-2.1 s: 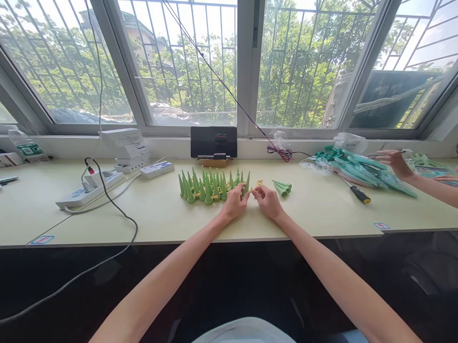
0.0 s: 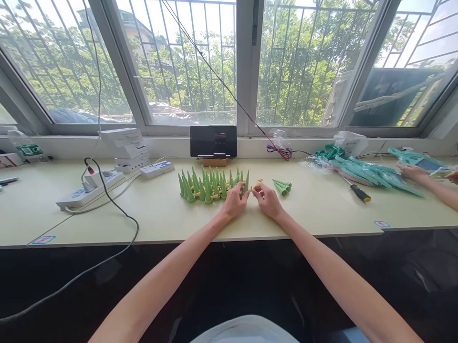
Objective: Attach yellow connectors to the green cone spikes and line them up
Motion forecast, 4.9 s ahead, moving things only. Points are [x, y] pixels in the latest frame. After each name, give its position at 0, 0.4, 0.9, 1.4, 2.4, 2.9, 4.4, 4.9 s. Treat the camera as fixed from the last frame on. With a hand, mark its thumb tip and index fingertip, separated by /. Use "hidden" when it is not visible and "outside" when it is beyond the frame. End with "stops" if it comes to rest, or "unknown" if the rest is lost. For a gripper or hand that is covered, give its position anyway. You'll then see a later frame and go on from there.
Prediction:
left hand: [249, 191]/[247, 185] [251, 192]/[247, 189] [252, 194]/[248, 193] stops
right hand: [252, 191]/[253, 193] [254, 191]/[255, 196] [254, 191]/[255, 198] [251, 192]/[251, 193] [253, 191]/[256, 202] [251, 192]/[251, 195] [253, 192]/[255, 202] [253, 190]/[254, 199]

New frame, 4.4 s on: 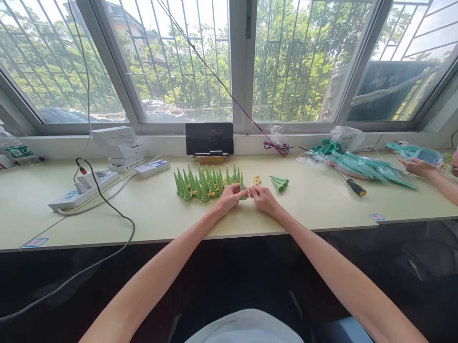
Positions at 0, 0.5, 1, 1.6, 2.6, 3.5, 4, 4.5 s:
green cone spike: [242, 185] [242, 185] [247, 189] [248, 188] [245, 186] [234, 179] stops
left hand: [252, 190]/[245, 195] [252, 189]/[246, 193] [252, 190]/[247, 197] [250, 192]/[250, 195] [254, 199]/[248, 207] [261, 215]/[253, 220] [261, 220]/[254, 224] [261, 214]/[252, 220]
right hand: [250, 189]/[253, 199] [250, 187]/[252, 196] [251, 183]/[250, 184] [249, 187]/[250, 188] [247, 190]/[248, 192] [247, 165]/[244, 166] [226, 156]/[213, 150] [239, 160]/[231, 158]

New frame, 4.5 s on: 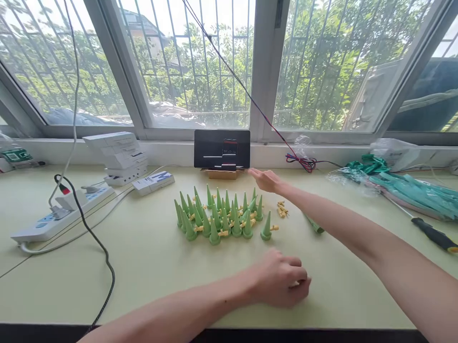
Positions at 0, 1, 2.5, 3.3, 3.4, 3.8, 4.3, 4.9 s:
green cone spike: [316, 226] [316, 226] [314, 224] [291, 213] [286, 211] [280, 220] [283, 215] [283, 218]
left hand: [306, 282]/[291, 290] [276, 239]/[278, 237] [283, 249]/[287, 251] [292, 238]/[288, 221] [288, 232]/[282, 215] [284, 231]/[284, 225] [277, 224]/[279, 214] [286, 239]/[281, 216]
right hand: [260, 178]/[250, 174] [325, 206]/[318, 201] [320, 229]/[317, 221] [297, 222]/[293, 214] [289, 222]/[285, 214] [283, 232]/[278, 227] [282, 229]/[282, 219] [284, 227]/[285, 220]

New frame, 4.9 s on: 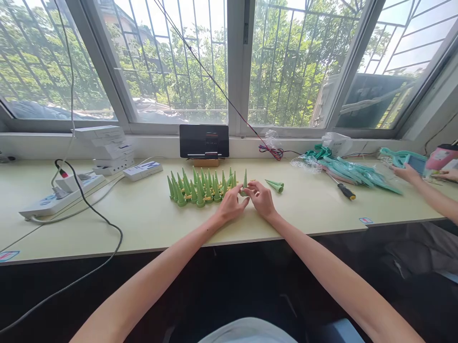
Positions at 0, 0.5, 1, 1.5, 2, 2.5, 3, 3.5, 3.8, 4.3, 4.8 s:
right hand: [245, 188]/[247, 186] [258, 182]/[254, 184] [258, 186]/[253, 183] [253, 187]/[250, 186] stops

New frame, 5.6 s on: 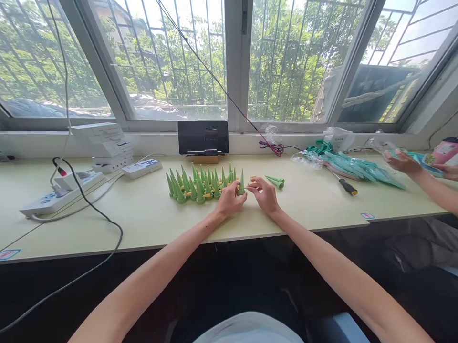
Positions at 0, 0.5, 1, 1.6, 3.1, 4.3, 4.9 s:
right hand: [248, 186]/[249, 183] [247, 187]/[249, 187] [246, 188]/[247, 190] [244, 191]/[245, 192] [244, 189]/[246, 192] [245, 191]/[245, 197] [245, 191]/[244, 198]

